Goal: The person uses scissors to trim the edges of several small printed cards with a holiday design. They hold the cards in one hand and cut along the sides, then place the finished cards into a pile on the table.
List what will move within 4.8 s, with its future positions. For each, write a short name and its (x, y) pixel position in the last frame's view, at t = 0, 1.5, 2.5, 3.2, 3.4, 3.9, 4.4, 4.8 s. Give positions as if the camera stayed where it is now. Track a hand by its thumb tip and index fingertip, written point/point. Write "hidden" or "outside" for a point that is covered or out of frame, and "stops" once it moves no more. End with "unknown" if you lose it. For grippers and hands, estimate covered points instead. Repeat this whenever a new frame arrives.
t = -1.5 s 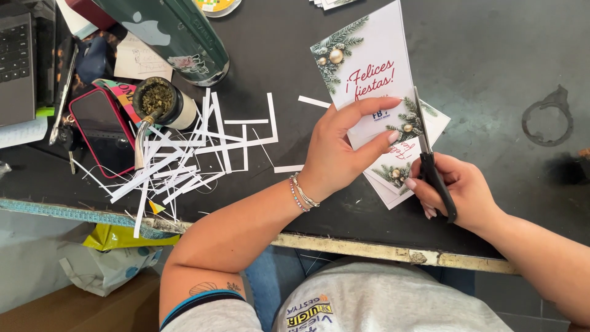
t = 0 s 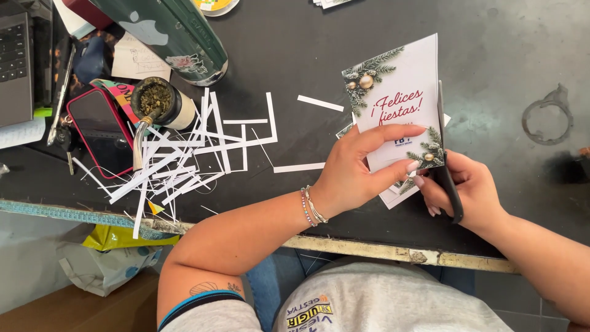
black-handled scissors: (443, 161) (457, 155) (470, 143) (487, 121) (516, 105) (504, 102) (528, 75) outside
Felices fiestas holiday card: (396, 104) (415, 125) (429, 144) (429, 141) (422, 134) (424, 115) (450, 88) outside
left hand: (409, 164)/(419, 134) (418, 181)/(432, 152) (424, 199)/(444, 169) (420, 196)/(441, 165) (419, 189)/(434, 163) (414, 169)/(420, 145) outside outside
right hand: (417, 181)/(420, 176) (426, 192)/(428, 170) (426, 177)/(435, 150) (448, 143)/(450, 139) (474, 128)/(474, 126) (444, 144)/(467, 126) (462, 118)/(488, 104) (422, 5)/outside

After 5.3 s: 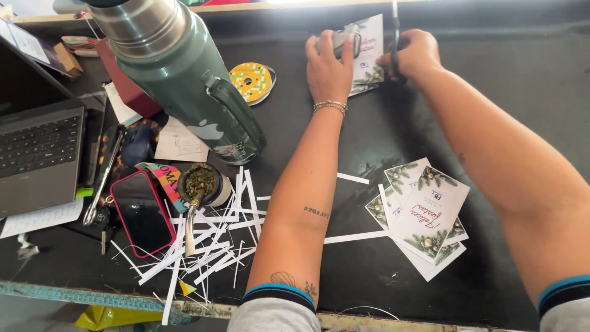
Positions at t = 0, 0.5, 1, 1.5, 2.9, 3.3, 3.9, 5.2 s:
black-handled scissors: (395, 35) (431, 90) (449, 145) (490, 202) (509, 189) (503, 198) (505, 195) (494, 196)
Felices fiestas holiday card: (364, 53) (360, 82) stops
Felices fiestas holiday card: (431, 214) (431, 214) (431, 214) (431, 214) (431, 214) (389, 213) (390, 219) (395, 183)
gray corner punch: (336, 44) (341, 48) (349, 65) stops
left hand: (349, 42)/(332, 35) (364, 45)/(337, 27) outside outside (386, 264)/(353, 210) (385, 257)/(370, 204) (387, 267)/(379, 217) (409, 239)/(413, 234)
right hand: (376, 62)/(389, 52) (417, 124)/(434, 103) (513, 217)/(517, 181) (474, 233)/(479, 215) (479, 230)/(494, 205) (482, 239)/(489, 213) (485, 238)/(488, 212) (483, 225)/(476, 221)

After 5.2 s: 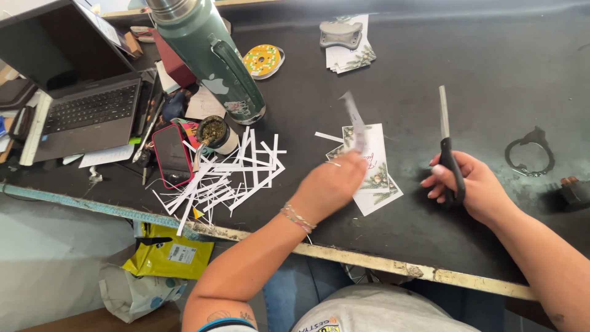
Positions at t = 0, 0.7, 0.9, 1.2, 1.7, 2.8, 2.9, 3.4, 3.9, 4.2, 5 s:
black-handled scissors: (446, 143) (491, 126) (486, 133) (471, 146) (495, 129) (461, 161) (477, 153) (438, 169) (437, 181) (432, 185) (431, 188)
Felices fiestas holiday card: (356, 124) (433, 168) (422, 175) (411, 152) (435, 175) (389, 186) (390, 194) (375, 195) (368, 184) (370, 188) (373, 189)
left hand: (359, 167)/(363, 162) (393, 169)/(402, 164) (391, 167)/(397, 160) (377, 153)/(378, 151) (391, 176)/(401, 166) (388, 162)/(387, 150) (393, 173)/(386, 155) (383, 165)/(384, 147) (372, 154)/(372, 136) (374, 160)/(372, 136) (373, 162)/(375, 138)
right hand: (434, 168)/(432, 166) (509, 140)/(467, 150) (466, 169)/(463, 156) (438, 188)/(445, 164) (485, 145)/(469, 150) (420, 199)/(435, 179) (435, 189)/(448, 170) (429, 205)/(425, 180) (438, 214)/(428, 194) (436, 217)/(424, 197) (437, 220)/(422, 200)

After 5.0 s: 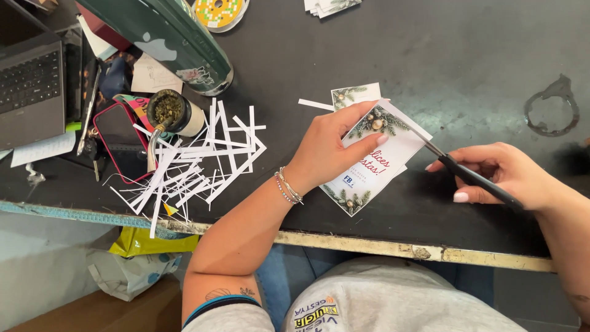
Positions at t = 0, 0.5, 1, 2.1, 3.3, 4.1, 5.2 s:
black-handled scissors: (445, 159) (444, 160) (443, 159) (444, 159) (530, 121) (410, 182) (414, 179)
Felices fiestas holiday card: (372, 158) (370, 158) (369, 159) (368, 159) (385, 151) (342, 157) (354, 168)
left hand: (381, 139)/(381, 104) (380, 140)/(381, 106) (380, 139)/(379, 106) (381, 141)/(378, 106) (426, 212)/(406, 195) (391, 145)/(381, 181) (326, 140)/(322, 160)
right hand: (454, 197)/(433, 172) (455, 198)/(430, 175) (455, 197)/(430, 173) (455, 198)/(429, 172) (451, 157)/(479, 137) (394, 219)/(391, 196) (401, 207)/(402, 199)

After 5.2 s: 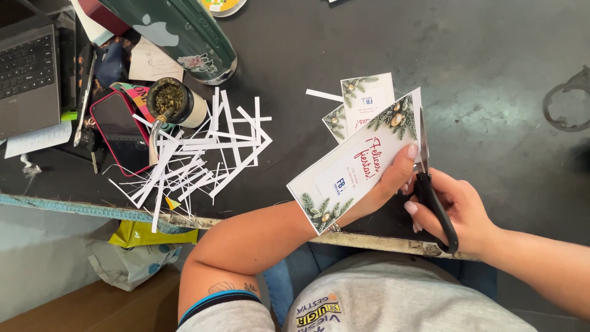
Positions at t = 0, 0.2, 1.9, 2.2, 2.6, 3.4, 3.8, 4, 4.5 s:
black-handled scissors: (424, 177) (424, 177) (424, 175) (437, 161) (455, 155) (457, 153) (487, 126) (507, 106) (508, 123)
Felices fiestas holiday card: (360, 163) (359, 163) (349, 153) (372, 136) (393, 148) (392, 150) (389, 137) (390, 135) (409, 112)
left hand: (330, 135)/(326, 155) (331, 138)/(327, 158) (412, 162)/(404, 189) (395, 142)/(389, 176) (410, 142)/(395, 181) (405, 146)/(392, 178) (407, 150)/(394, 166) (402, 161)/(404, 133) (425, 169)/(418, 156)
right hand: (410, 206)/(411, 197) (408, 204)/(411, 197) (406, 198)/(413, 198) (413, 186)/(420, 181) (423, 182)/(426, 174) (424, 176)/(427, 177) (449, 153)/(454, 149) (463, 143)/(467, 136) (443, 150)/(468, 139)

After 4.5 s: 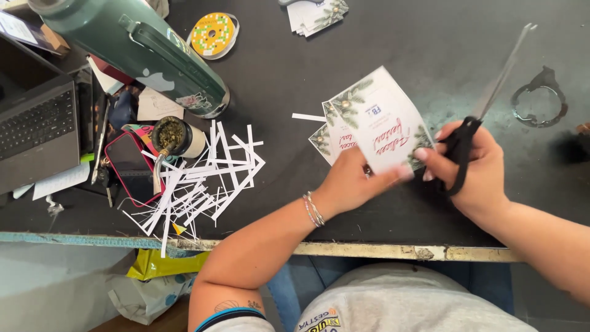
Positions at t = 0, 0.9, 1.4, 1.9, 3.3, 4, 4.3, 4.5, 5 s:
black-handled scissors: (472, 123) (407, 168) (409, 167) (409, 168) (409, 167) (408, 167) stops
Felices fiestas holiday card: (383, 123) (344, 106) (349, 106) (347, 107) (348, 109) (346, 109) stops
left hand: (401, 172)/(397, 161) (349, 130)/(334, 113) (352, 133)/(340, 120) stops
right hand: (419, 153)/(440, 141) (397, 202)/(397, 190) (399, 201)/(398, 188) (399, 201)/(398, 188) (397, 198)/(398, 190) (394, 195)/(401, 193) stops

